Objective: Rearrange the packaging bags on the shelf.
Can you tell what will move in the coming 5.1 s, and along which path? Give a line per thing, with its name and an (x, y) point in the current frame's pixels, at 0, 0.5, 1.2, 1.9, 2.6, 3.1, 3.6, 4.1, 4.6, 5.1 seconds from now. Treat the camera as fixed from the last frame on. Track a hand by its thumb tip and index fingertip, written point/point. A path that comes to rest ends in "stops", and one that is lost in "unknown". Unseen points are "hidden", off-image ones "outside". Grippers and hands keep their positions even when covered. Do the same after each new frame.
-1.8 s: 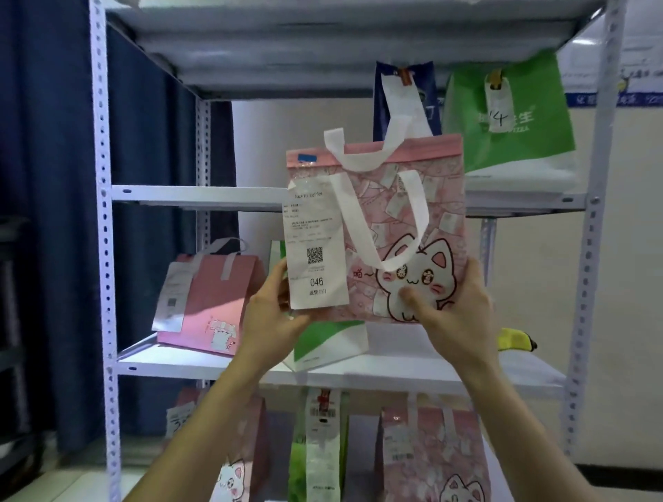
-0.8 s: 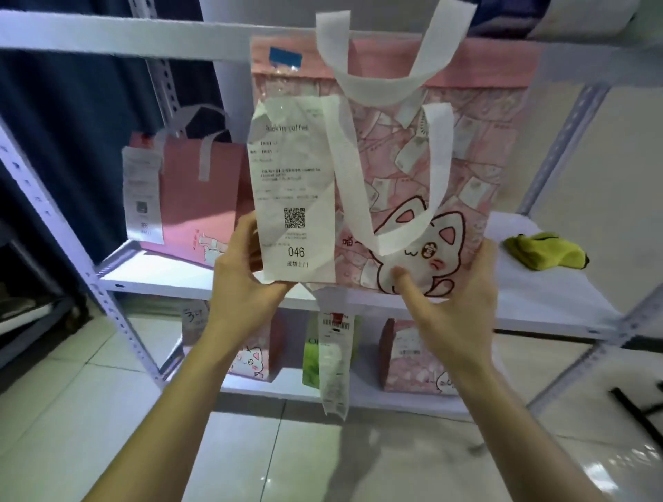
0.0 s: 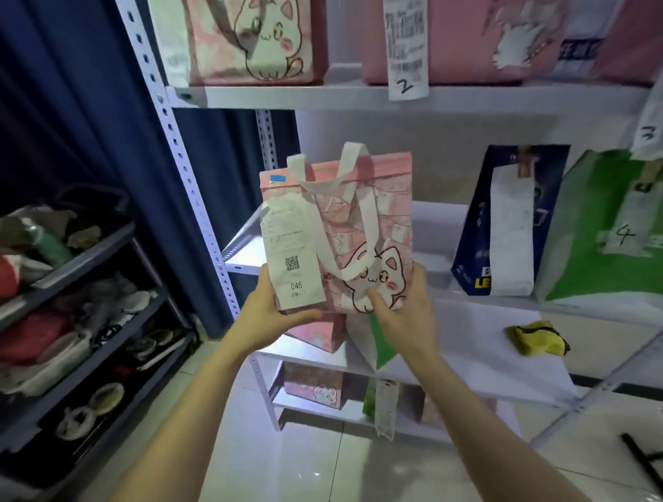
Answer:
pink cat bag with receipt 046: (340, 234) (315, 215) (292, 217) (285, 213) (285, 213) (285, 213) (285, 213) (271, 225) (304, 268) (462, 286)
dark blue bag with long receipt: (512, 223) (512, 223) (512, 223) (512, 223) (496, 227) (396, 211) (377, 198) stops
left hand: (320, 311)/(291, 262) (275, 247)/(270, 228) (248, 250)/(241, 228) (301, 249)/(302, 238) (475, 262)/(468, 265) (365, 245)/(365, 246) (245, 227)/(230, 213) (223, 238)/(221, 244) (253, 278)/(244, 280) (365, 261)/(364, 257)
right hand: (370, 290)/(394, 267) (350, 254)/(359, 240) (319, 257)/(332, 246) (367, 270)/(373, 257) (525, 277)/(537, 258) (404, 261)/(412, 246) (333, 245)/(347, 228) (307, 249)/(313, 241) (354, 294)/(355, 294) (529, 325)/(525, 318)

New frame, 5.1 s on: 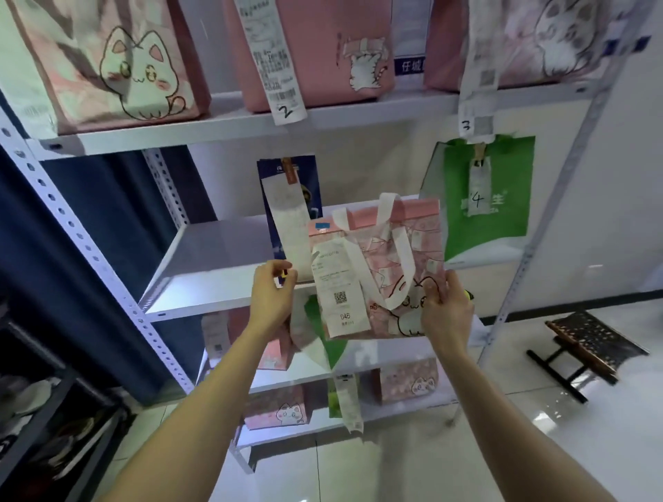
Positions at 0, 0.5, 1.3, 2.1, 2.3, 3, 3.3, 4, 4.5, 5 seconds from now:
pink cat bag with receipt 046: (378, 269) (370, 227) (306, 233) (302, 237) (301, 234) (351, 258) (414, 312) (415, 309) (421, 317) (421, 317)
dark blue bag with long receipt: (290, 215) (277, 223) (184, 238) (168, 243) (174, 256) stops
left hand: (293, 271)/(291, 267) (260, 262)/(266, 246) (227, 281)/(156, 262) (225, 277)/(182, 258) (256, 261)/(236, 247) (304, 293)/(304, 295) (366, 347)/(368, 340) (385, 332)/(385, 323) (387, 353)/(383, 342) (435, 269)/(431, 256)
right hand: (434, 285)/(429, 280) (422, 240)/(419, 233) (340, 251)/(346, 245) (337, 259)/(341, 249) (341, 258)/(339, 246) (411, 284)/(399, 279) (473, 343)/(459, 338) (458, 326)/(448, 322) (466, 354)/(464, 345) (519, 249)/(530, 237)

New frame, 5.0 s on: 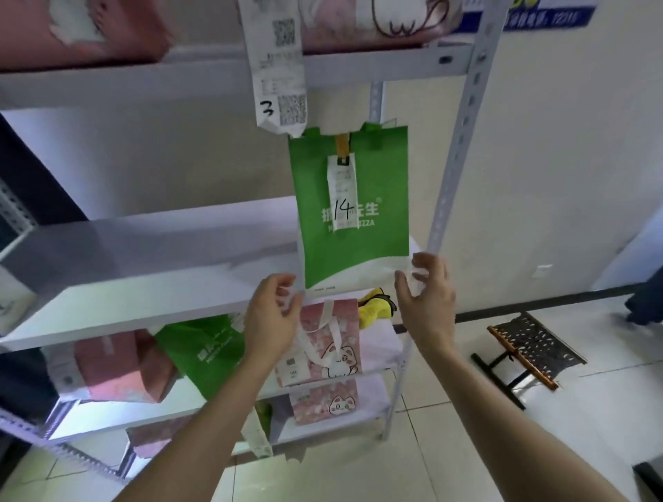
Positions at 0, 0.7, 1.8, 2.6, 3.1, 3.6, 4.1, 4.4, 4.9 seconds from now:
green pizza bag with tag 14: (352, 210) (192, 226) (90, 241) stops
green Mister Pizza bag with small label: (205, 352) (205, 352) (205, 352) (205, 352) (205, 352) (201, 350) (192, 355) stops
left hand: (301, 295)/(295, 278) (165, 308)/(159, 272) (64, 388)/(74, 369) (54, 472)/(63, 458) (152, 416)/(157, 412) (192, 371)/(195, 377) (166, 382)/(171, 381) (157, 435)/(162, 430) outside
right hand: (397, 273)/(413, 257) (249, 280)/(250, 252) (187, 349)/(186, 337) (144, 440)/(152, 426) (210, 432)/(212, 425) (242, 464)/(246, 450) (222, 478)/(227, 464) (220, 488)/(224, 475) outside/(207, 496)

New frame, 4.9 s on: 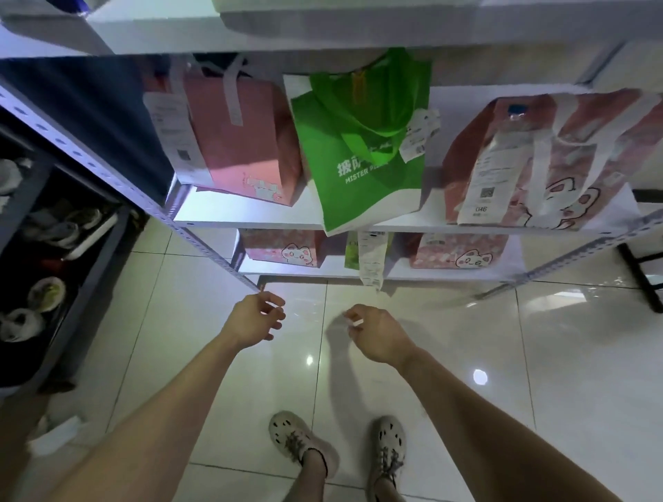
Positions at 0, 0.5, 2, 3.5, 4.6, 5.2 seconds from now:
pink cat bag with tag 39: (282, 247) (282, 247) (309, 383) outside outside outside
left hand: (278, 309)/(282, 307) (270, 299)/(261, 289) (268, 405)/(255, 387) outside (611, 5)/outside (423, 277)/(412, 238)
right hand: (354, 326)/(348, 316) (299, 298)/(308, 287) (338, 405)/(367, 393) outside outside (545, 265)/(545, 235)

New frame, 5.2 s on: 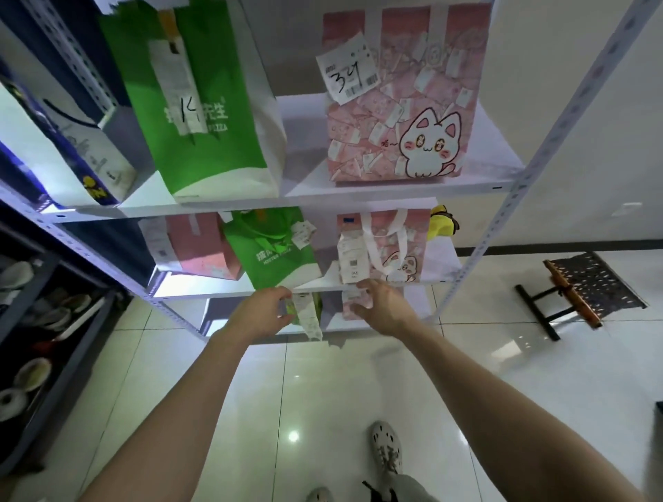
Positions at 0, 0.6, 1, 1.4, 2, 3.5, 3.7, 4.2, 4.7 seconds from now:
green Mister Pizza bag with small label: (271, 246) (271, 246) (271, 246) (271, 246) (271, 246) (225, 350) (215, 351) (233, 339) (233, 316)
left hand: (293, 315)/(290, 294) (217, 364)/(221, 339) (234, 352)/(235, 330) (251, 322)/(250, 302) (225, 314)/(222, 301) (209, 379)/(206, 368) (196, 386)/(199, 370) (215, 360)/(221, 346) (221, 323)/(224, 307)
right hand: (351, 302)/(360, 286) (281, 357)/(290, 330) (293, 348)/(303, 323) (307, 328)/(313, 307) (281, 310)/(287, 297) (265, 355)/(270, 354) (252, 357)/(257, 357) (266, 347)/(265, 344) (265, 307)/(262, 312)

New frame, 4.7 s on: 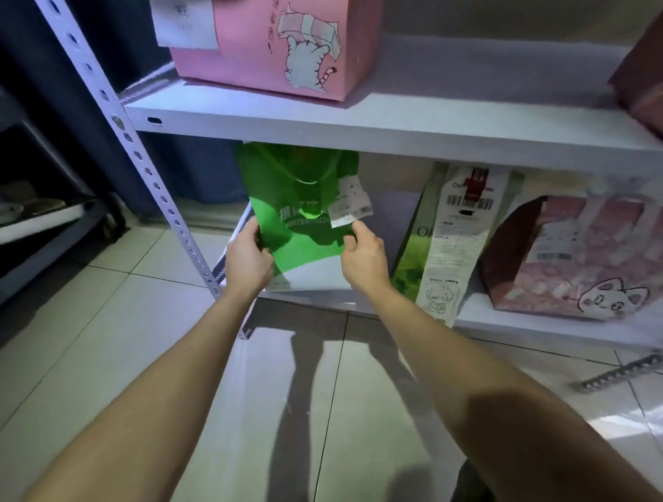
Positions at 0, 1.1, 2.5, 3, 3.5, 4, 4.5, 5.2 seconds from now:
green Mister Pizza bag with small label: (306, 217) (309, 235) stops
narrow green bag with long receipt: (451, 238) (449, 251) outside outside outside stops
pink cat bag with small label: (575, 259) (575, 259) (575, 259) (575, 259) (575, 259) (575, 259) (570, 261) (489, 252)
left hand: (260, 255)/(272, 225) (408, 258)/(405, 246) (499, 60)/outside (483, 90)/(490, 14) (480, 123)/(476, 107) (498, 280)/(496, 275) (504, 292)/(500, 267) (355, 260)/(355, 263)
right hand: (354, 242)/(350, 246) (454, 261)/(455, 258) (566, 53)/(592, 37) (546, 98)/(575, 82) (647, 125)/(657, 103) (608, 286)/(614, 276) (589, 299)/(613, 289) (458, 245)/(453, 243)

